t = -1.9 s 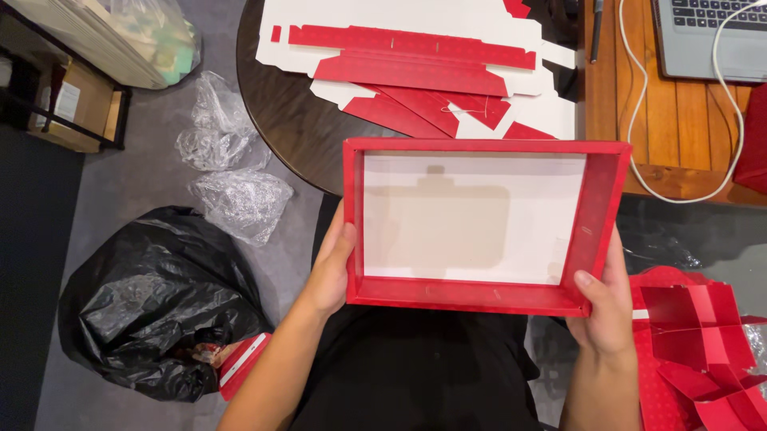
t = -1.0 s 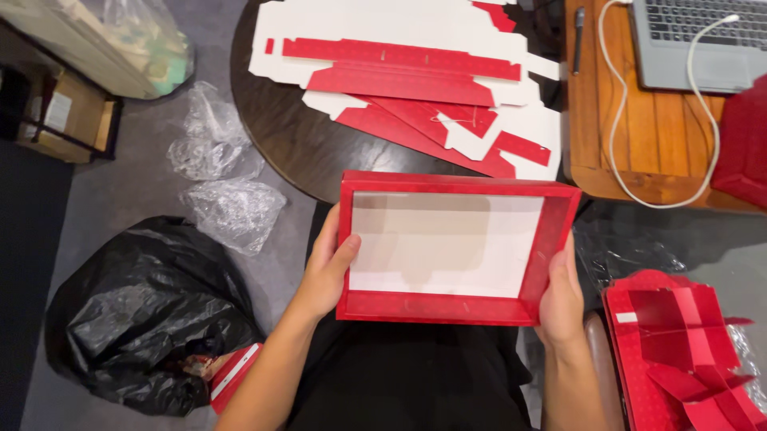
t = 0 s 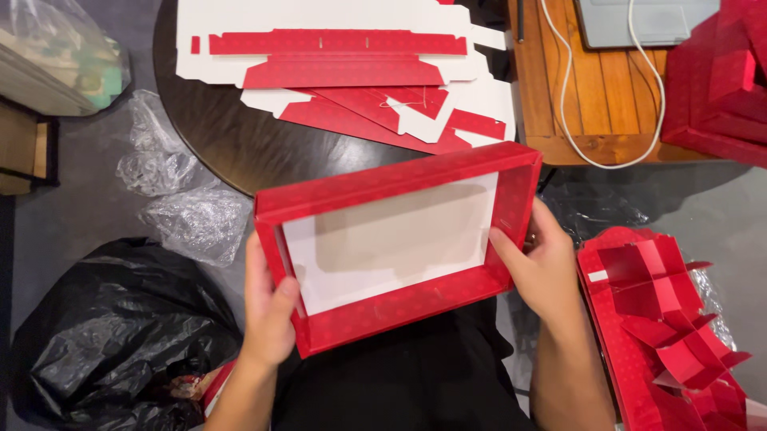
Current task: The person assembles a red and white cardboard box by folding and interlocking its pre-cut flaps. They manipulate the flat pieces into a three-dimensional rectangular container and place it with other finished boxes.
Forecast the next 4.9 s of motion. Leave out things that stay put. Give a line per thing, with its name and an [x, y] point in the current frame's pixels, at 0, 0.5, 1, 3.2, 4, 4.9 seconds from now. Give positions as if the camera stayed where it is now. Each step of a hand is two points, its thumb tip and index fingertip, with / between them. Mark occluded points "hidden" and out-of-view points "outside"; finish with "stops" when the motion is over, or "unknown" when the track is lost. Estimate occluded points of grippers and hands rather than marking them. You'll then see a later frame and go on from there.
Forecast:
red box tray with white bottom: [393, 248] [405, 243] [410, 233] [406, 161] [365, 138] [369, 138]
red folded cardboard insert: [647, 278] [647, 278] [647, 278] [688, 282] [445, 156] [427, 225]
red slotted divider strip: [657, 278] [657, 278] [657, 278] [701, 304] [480, 129] [478, 221]
left hand: [289, 279]/[277, 218] [311, 269]/[292, 219] [290, 243]/[295, 196] [353, 131]/[348, 118] [306, 181]/[298, 158] [391, 216]/[397, 200]
right hand: [493, 232]/[508, 192] [502, 218]/[516, 193] [489, 229]/[514, 185] [644, 304]/[680, 288] [482, 201]/[468, 164] [482, 242]/[473, 232]

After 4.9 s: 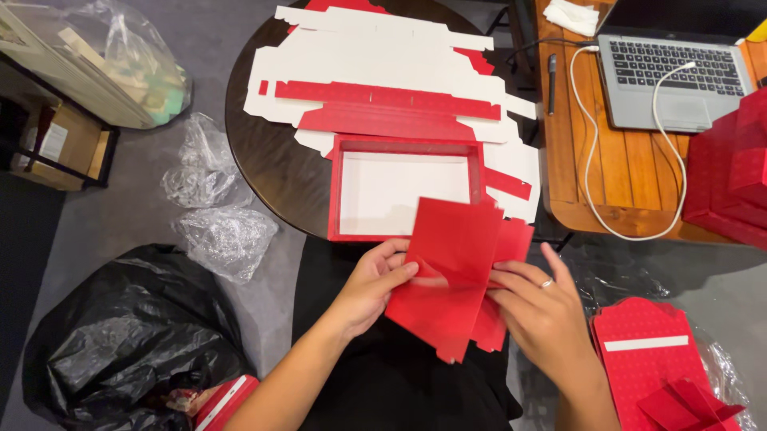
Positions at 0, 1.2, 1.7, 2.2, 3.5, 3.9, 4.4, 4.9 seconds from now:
red folded cardboard insert: [449, 278] [419, 222] [413, 211] [412, 203] [425, 185] [428, 183] [415, 195] [417, 196]
red slotted divider strip: [501, 281] [423, 219] [415, 209] [414, 199] [422, 177] [427, 174] [415, 191] [420, 192]
left hand: [415, 263]/[422, 248] [356, 208]/[356, 186] [356, 206]/[345, 201] [357, 210]/[350, 198] [389, 230]/[390, 185] [382, 218]/[386, 178] [373, 234]/[383, 204] [376, 255]/[374, 215]
right hand: [502, 302]/[495, 291] [460, 237]/[468, 194] [466, 219]/[477, 199] [486, 226]/[520, 186] [437, 227]/[450, 191] [438, 227]/[459, 200] [454, 227]/[451, 202] [455, 231]/[455, 203]

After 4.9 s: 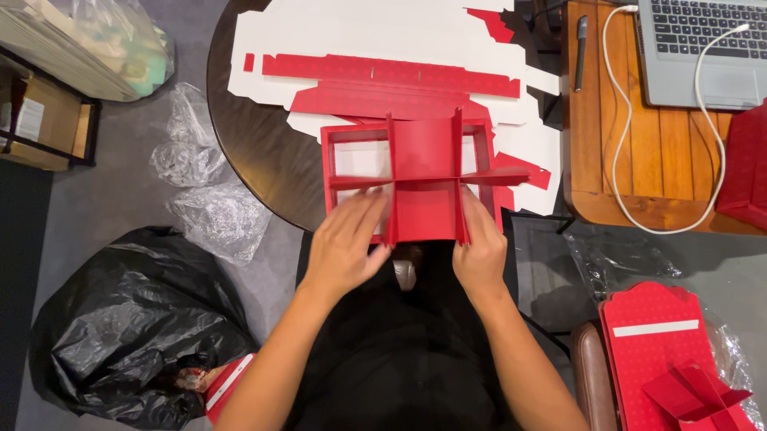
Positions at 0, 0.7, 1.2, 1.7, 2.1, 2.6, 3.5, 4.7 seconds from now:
red folded cardboard insert: [424, 182] [430, 184] [433, 187] [451, 205] [468, 228] [493, 231] [411, 247] [410, 203]
red slotted divider strip: [428, 180] [447, 183] [469, 175] [453, 150] [471, 175] [368, 1] [364, 68] [364, 68]
left hand: [380, 244]/[378, 203] [431, 196]/[427, 185] [420, 187]/[431, 167] [420, 166]/[410, 160] [439, 188]/[438, 173] [356, 3]/outside [380, 263]/[380, 237] [412, 195]/[390, 149]
right hand: [465, 218]/[465, 188] [469, 216]/[474, 192] [482, 213]/[492, 189] [503, 236]/[563, 220] [458, 261]/[445, 249] [480, 274]/[481, 267] [451, 252]/[474, 210] [430, 220]/[440, 173]

